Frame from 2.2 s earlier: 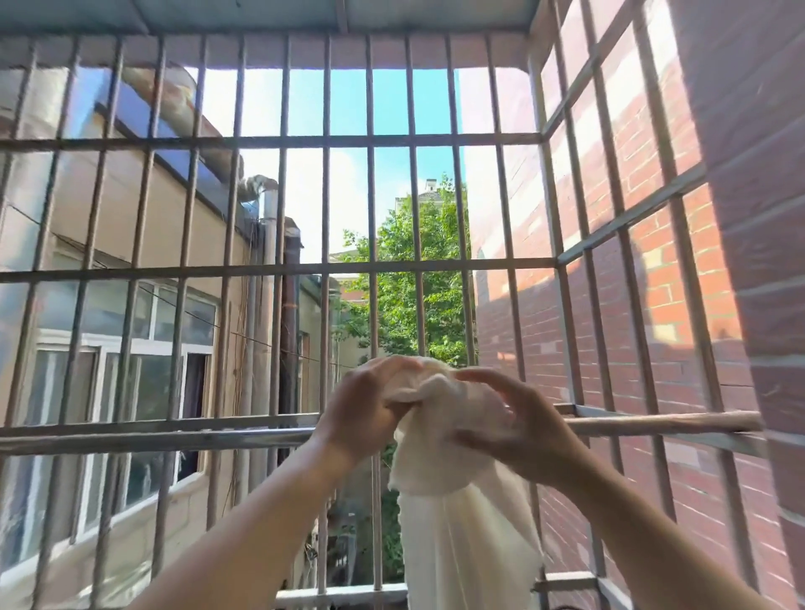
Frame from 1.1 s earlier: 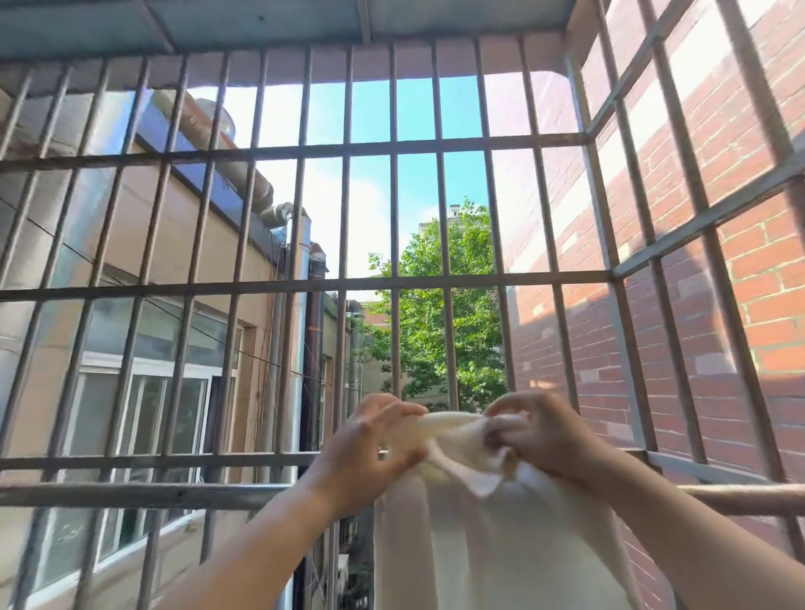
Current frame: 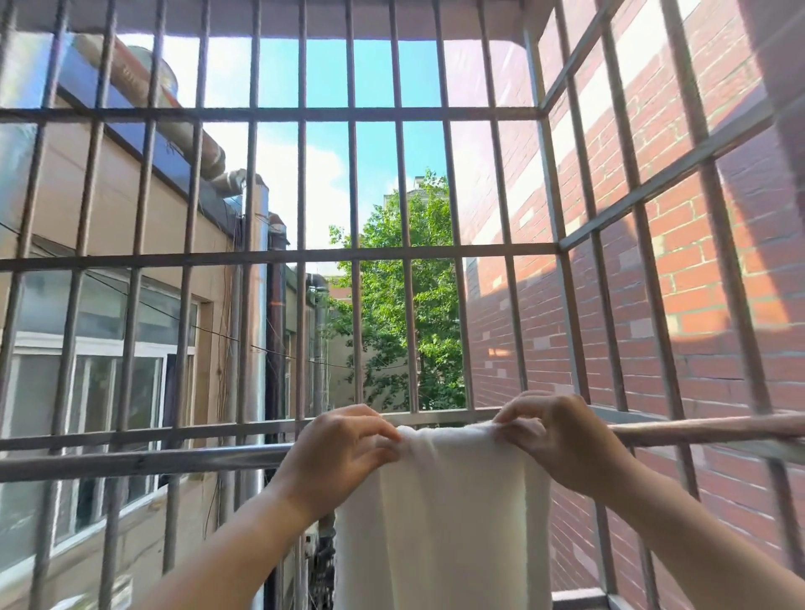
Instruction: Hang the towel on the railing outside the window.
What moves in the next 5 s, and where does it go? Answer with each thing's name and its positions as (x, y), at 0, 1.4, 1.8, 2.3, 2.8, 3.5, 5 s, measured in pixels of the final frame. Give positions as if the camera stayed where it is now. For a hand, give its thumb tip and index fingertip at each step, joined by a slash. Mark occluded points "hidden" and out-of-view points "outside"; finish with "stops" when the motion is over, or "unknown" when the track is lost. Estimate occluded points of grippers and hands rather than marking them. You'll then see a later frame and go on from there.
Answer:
cream towel: (445, 522) (456, 496) (446, 523) (442, 543) (430, 544) (411, 536) (402, 531)
left hand: (398, 454)/(405, 441) (449, 402)/(448, 402) (446, 417)/(441, 419) (353, 454)/(348, 436) (336, 430)/(330, 421) (315, 433)/(315, 429) (366, 422)/(369, 422)
right hand: (495, 434)/(491, 430) (528, 387)/(520, 383) (504, 440)/(505, 429) (421, 453)/(419, 433) (389, 458)/(391, 438) (370, 454)/(371, 433) (438, 429)/(440, 418)

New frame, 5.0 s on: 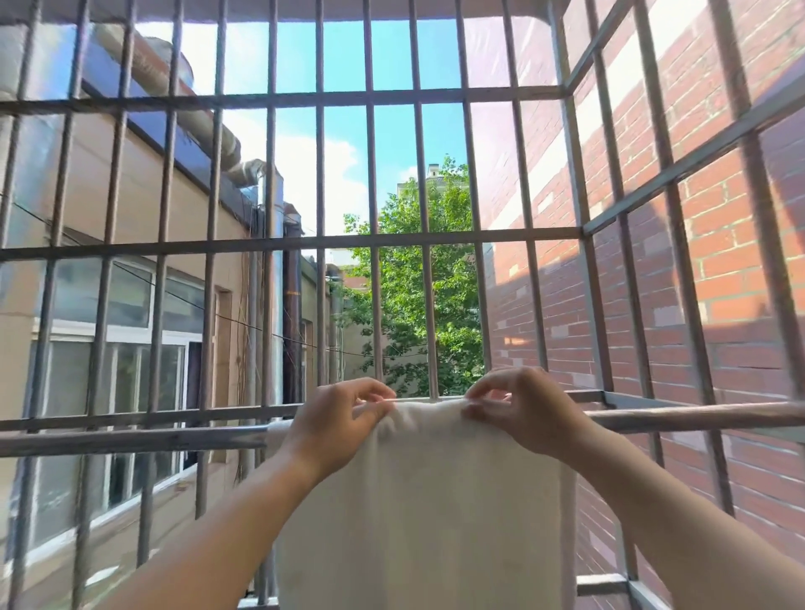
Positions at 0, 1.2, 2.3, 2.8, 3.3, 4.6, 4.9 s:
cream towel: (428, 509) (420, 524) (419, 525) (419, 520) (420, 528) outside outside
left hand: (391, 403)/(394, 403) (493, 419)/(487, 413) (449, 428)/(446, 411) (368, 424)/(364, 417) (364, 412)/(360, 425) outside outside
right hand: (463, 410)/(465, 401) (528, 422)/(544, 411) (498, 443)/(502, 415) (483, 412)/(480, 409) (481, 419)/(487, 421) outside outside

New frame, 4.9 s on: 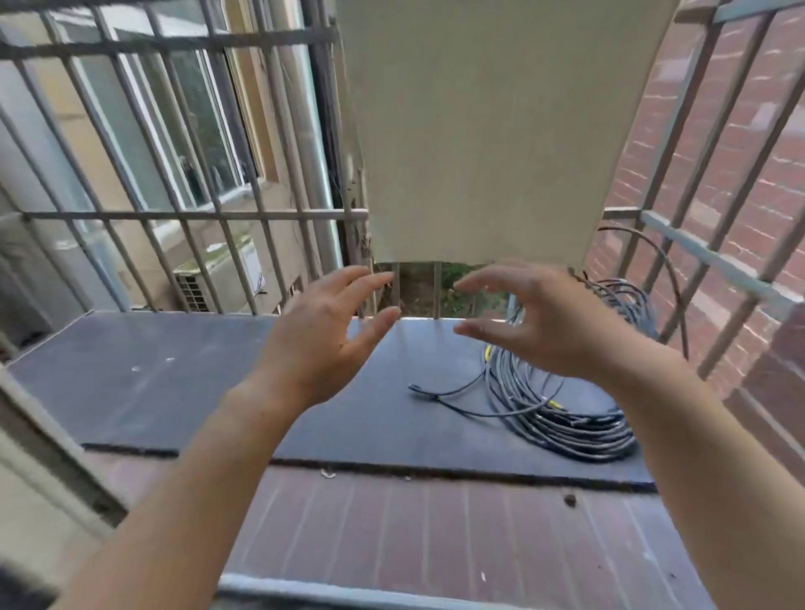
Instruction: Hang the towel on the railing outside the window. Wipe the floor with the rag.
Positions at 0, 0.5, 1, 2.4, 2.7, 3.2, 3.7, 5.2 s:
left hand: (393, 305)/(392, 272) (355, 514)/(330, 456) outside unknown
right hand: (453, 325)/(452, 286) (424, 511)/(406, 459) outside unknown

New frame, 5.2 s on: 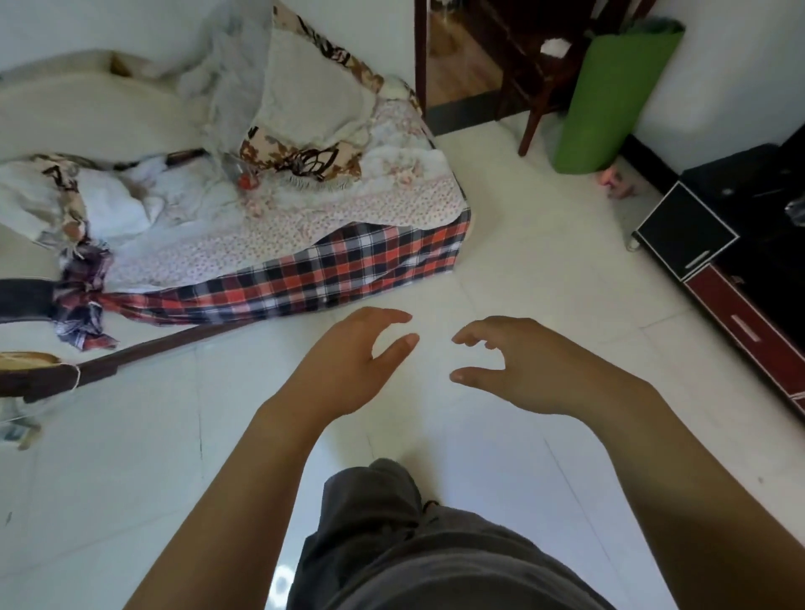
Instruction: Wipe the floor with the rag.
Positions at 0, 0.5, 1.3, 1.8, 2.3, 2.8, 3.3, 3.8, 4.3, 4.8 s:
white checked rag: (555, 48) (555, 48) (555, 48) (555, 48) (555, 48) (555, 48) (555, 48) (555, 48) (552, 48) outside
left hand: (416, 334)/(416, 310) (412, 87)/(414, 87) outside outside outside outside outside (552, 4)/(553, 10) (547, 20)/(545, 28) outside
right hand: (449, 371)/(448, 335) (431, 98)/(433, 92) outside outside outside outside outside (557, 17)/(569, 19) (545, 45)/(552, 46) outside

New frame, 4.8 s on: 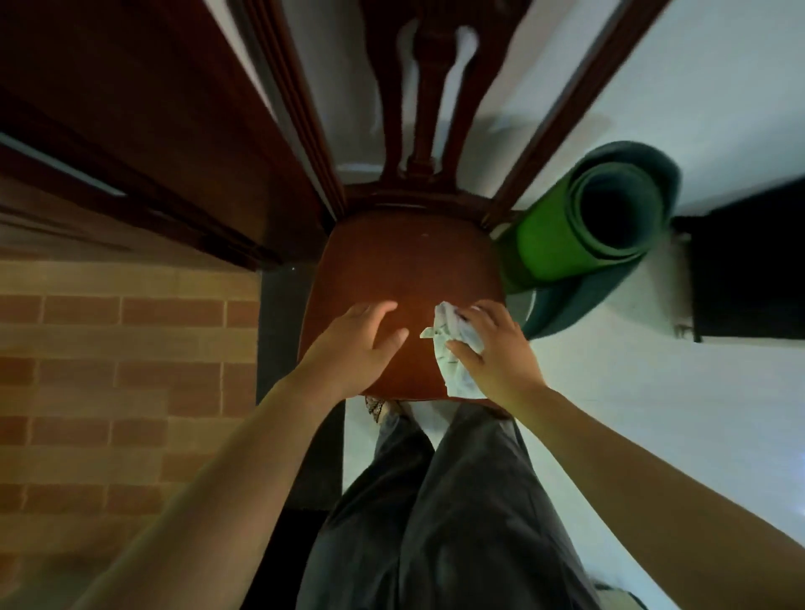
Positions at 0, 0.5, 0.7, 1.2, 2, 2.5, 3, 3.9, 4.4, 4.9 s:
white checked rag: (460, 350) (757, 468) outside outside outside outside outside outside outside outside
left hand: (409, 325)/(399, 293) (761, 412)/(737, 346) outside outside outside outside outside outside outside outside
right hand: (450, 338)/(458, 310) (790, 457)/outside outside outside outside outside outside outside outside outside

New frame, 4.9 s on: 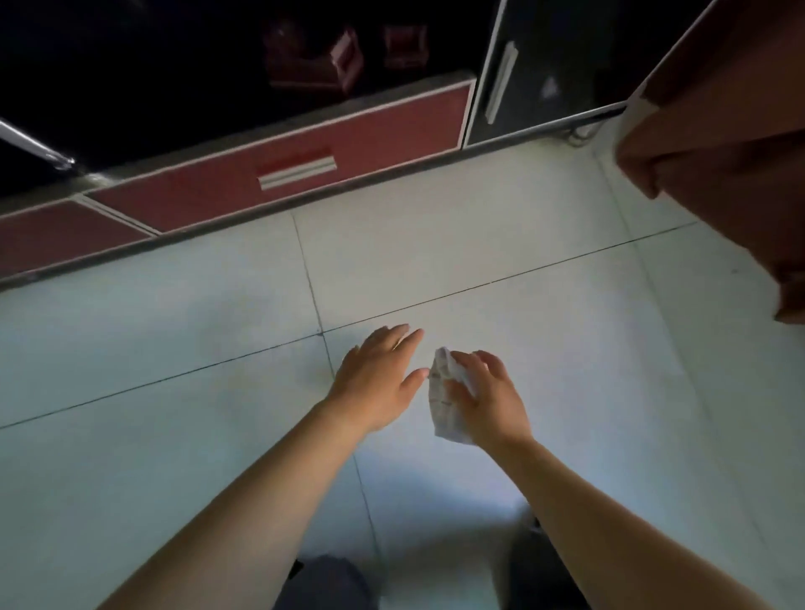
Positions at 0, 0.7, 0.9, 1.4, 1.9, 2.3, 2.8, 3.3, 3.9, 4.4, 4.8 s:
white checked rag: (452, 396) (461, 360) (463, 360) (437, 299) (394, 340) (336, 337) (341, 329) (427, 306) (462, 280) (446, 289) (363, 292)
left hand: (425, 363)/(419, 321) (433, 312)/(434, 280) (443, 319)/(445, 287) (383, 319)/(381, 286) (337, 347)/(335, 315) (278, 377)/(268, 344) (283, 350)/(274, 319) (373, 316)/(370, 285) (402, 292)/(394, 264) (402, 290)/(401, 263) (316, 329)/(298, 303)
right hand: (452, 379)/(453, 353) (455, 361)/(458, 337) (462, 360)/(467, 335) (429, 295)/(440, 275) (383, 345)/(388, 319) (320, 347)/(319, 316) (326, 336)/(330, 310) (424, 309)/(433, 288) (447, 274)/(464, 251) (434, 292)/(439, 266) (343, 295)/(346, 269)

